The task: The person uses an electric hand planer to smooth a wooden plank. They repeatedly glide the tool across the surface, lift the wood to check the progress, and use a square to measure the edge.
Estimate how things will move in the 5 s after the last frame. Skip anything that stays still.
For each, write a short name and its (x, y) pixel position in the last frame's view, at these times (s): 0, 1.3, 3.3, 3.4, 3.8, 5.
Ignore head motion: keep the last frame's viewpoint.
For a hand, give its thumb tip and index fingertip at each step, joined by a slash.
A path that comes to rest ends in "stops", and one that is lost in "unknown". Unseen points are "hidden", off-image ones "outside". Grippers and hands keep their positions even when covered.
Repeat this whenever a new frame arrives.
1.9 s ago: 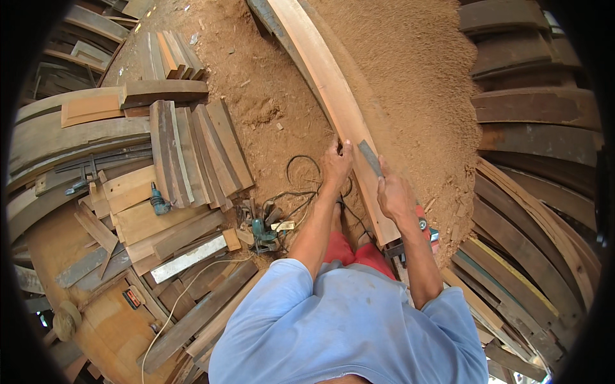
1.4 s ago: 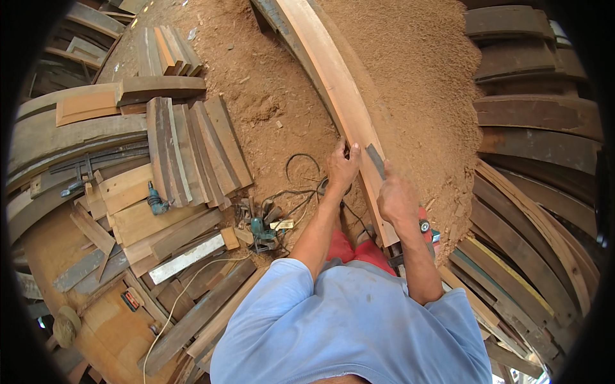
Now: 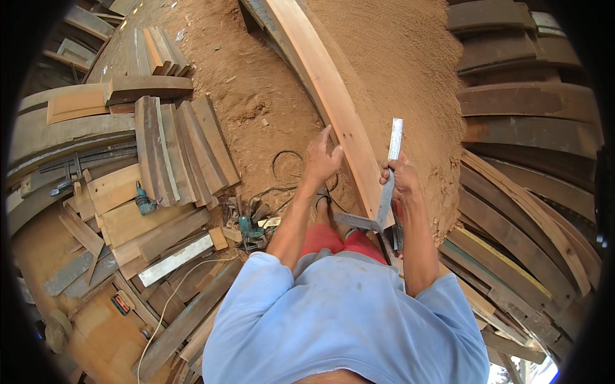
long pale wooden plank: (332, 91) (332, 91) (319, 82) (322, 71) (327, 99) (321, 87)
red electric hand planer: (398, 230) (417, 235) (387, 174) (385, 157) (409, 229) (387, 163)
metal try square: (386, 194) (368, 171) hidden hidden hidden hidden
left hand: (341, 152)/(333, 130) (337, 190)/(342, 183) (349, 202)/(345, 190) (351, 201)/(347, 189) (346, 202)/(349, 194) (341, 202)/(348, 196)
right hand: (389, 160)/(387, 147) (402, 239)/(404, 230) (366, 151)/(365, 160) (360, 132)/(363, 147) (395, 219)/(390, 218) (369, 146)/(366, 152)

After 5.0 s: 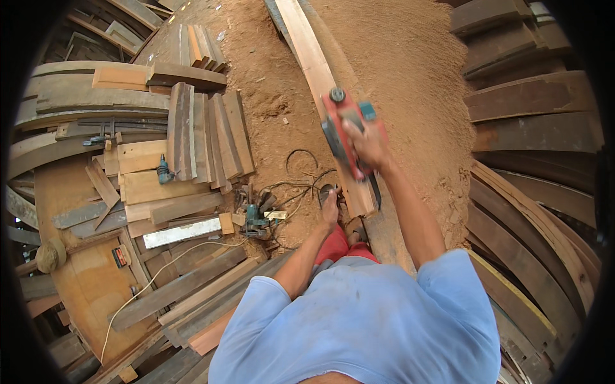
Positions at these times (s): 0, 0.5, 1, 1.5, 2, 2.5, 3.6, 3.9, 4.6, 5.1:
long pale wooden plank: (320, 80) (321, 80) (310, 46) (316, 70) (326, 90) (324, 88) (321, 77) (327, 84) stops
red electric hand planer: (349, 131) (365, 195) (318, 72) (320, 57) (402, 183) (393, 200) (370, 181) stops
left hand: (331, 189)/(342, 187) (330, 189)/(343, 190) (336, 195)/(344, 195) (327, 176)/(331, 175) (335, 127)/(320, 120) (325, 126)/(318, 119) (379, 219)/(382, 196) (351, 175)/(340, 159) stops
right hand: (346, 124)/(347, 133) (362, 211)/(366, 203) (320, 63)/(328, 82) (325, 49)/(332, 67) (403, 191)/(402, 200) (392, 218)/(392, 224) (355, 127)/(360, 124) (353, 133)/(358, 132) (351, 132)/(356, 133) (356, 136)/(356, 143)

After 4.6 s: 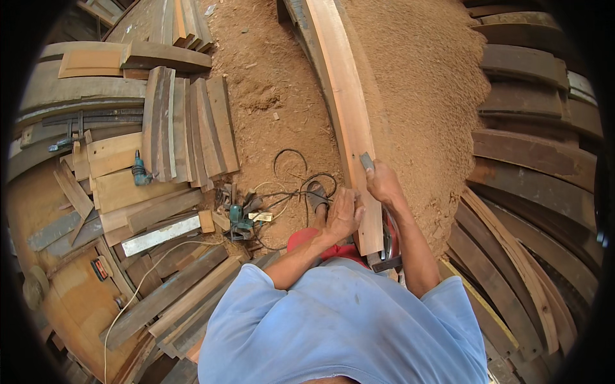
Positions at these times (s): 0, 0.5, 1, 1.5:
red electric hand planer: (391, 238) (391, 238) (391, 238) (401, 255)
metal try square: (369, 166) (374, 171) (386, 205) (358, 179)
left hand: (361, 208)/(356, 195) (359, 207)/(354, 195) (359, 242)/(375, 219) (328, 196)/(331, 190)
right hand: (368, 167)/(371, 166) (372, 170)/(370, 176) (393, 159)/(391, 154) (414, 202)/(407, 198)

